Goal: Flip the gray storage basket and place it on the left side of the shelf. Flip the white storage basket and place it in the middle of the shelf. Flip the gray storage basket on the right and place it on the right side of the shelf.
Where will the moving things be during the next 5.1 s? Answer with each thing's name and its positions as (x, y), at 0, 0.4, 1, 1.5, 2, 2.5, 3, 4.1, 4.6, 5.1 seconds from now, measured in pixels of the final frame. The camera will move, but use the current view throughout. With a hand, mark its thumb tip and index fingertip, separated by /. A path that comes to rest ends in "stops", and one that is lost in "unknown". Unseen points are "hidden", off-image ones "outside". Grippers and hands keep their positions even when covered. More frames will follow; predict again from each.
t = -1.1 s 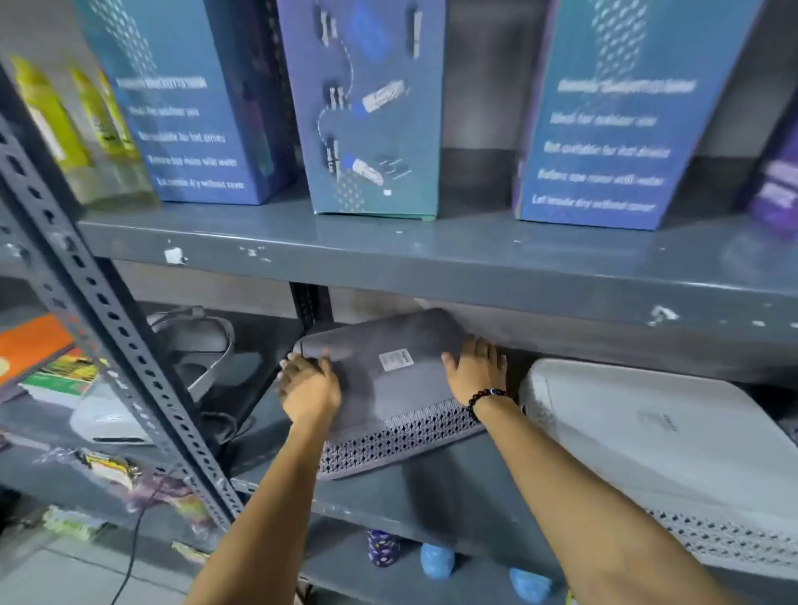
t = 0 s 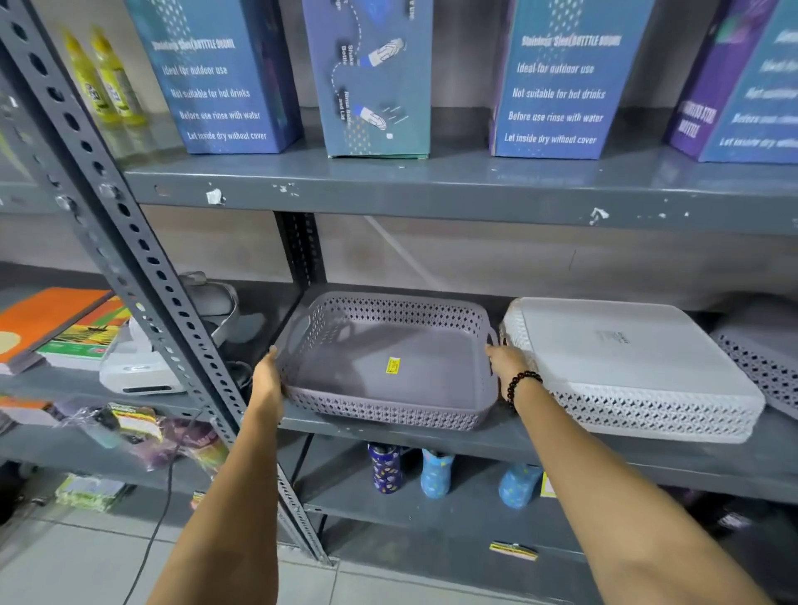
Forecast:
gray perforated storage basket: (389, 359) (386, 358) (294, 351) stops
white perforated storage basket: (627, 365) (627, 365) (627, 365) (618, 369) (644, 313) (627, 375) (636, 375) stops
gray perforated storage basket: (767, 349) (767, 349) (767, 349) (767, 349) (767, 349) (767, 349) (767, 349) outside outside outside
left hand: (279, 352)/(300, 353) (283, 361)/(289, 367) (465, 309)/(453, 298) (537, 313)/(513, 333) (506, 291)/(526, 306) (503, 375)/(525, 380) (555, 341)/(541, 326) (747, 289)/(724, 289) (734, 331)/(722, 339) (730, 365)/(719, 355)
right hand: (482, 346)/(481, 356) (483, 345)/(490, 350) (575, 324)/(586, 313) (716, 339)/(732, 357) (796, 313)/(743, 322) (723, 377)/(708, 382) (789, 361)/(768, 352) outside outside outside

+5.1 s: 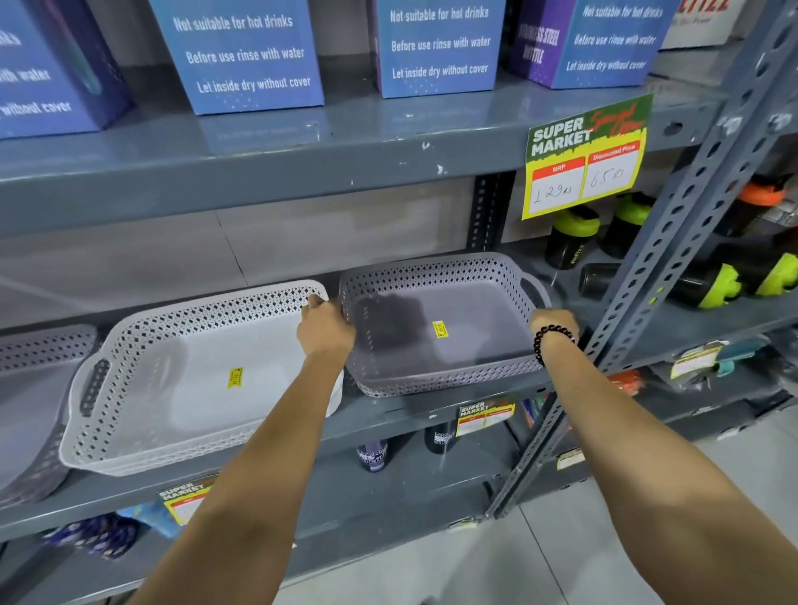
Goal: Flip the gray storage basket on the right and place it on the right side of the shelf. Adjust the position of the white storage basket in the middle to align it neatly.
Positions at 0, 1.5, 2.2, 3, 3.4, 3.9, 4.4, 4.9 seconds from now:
white perforated storage basket: (206, 377) (193, 385) (190, 382) (195, 375) (195, 385) stops
gray perforated storage basket: (443, 322) (426, 328) stops
left hand: (337, 325)/(339, 315) (76, 388)/(81, 347) (80, 377)/(83, 346) (82, 385)/(85, 343) (72, 397)/(80, 350) (76, 392)/(82, 350) (74, 394)/(82, 352) (69, 400)/(77, 351)
right hand: (537, 320)/(540, 324) (337, 347)/(338, 307) (339, 348)/(332, 304) (337, 341)/(332, 300) (341, 349)/(333, 306) stops

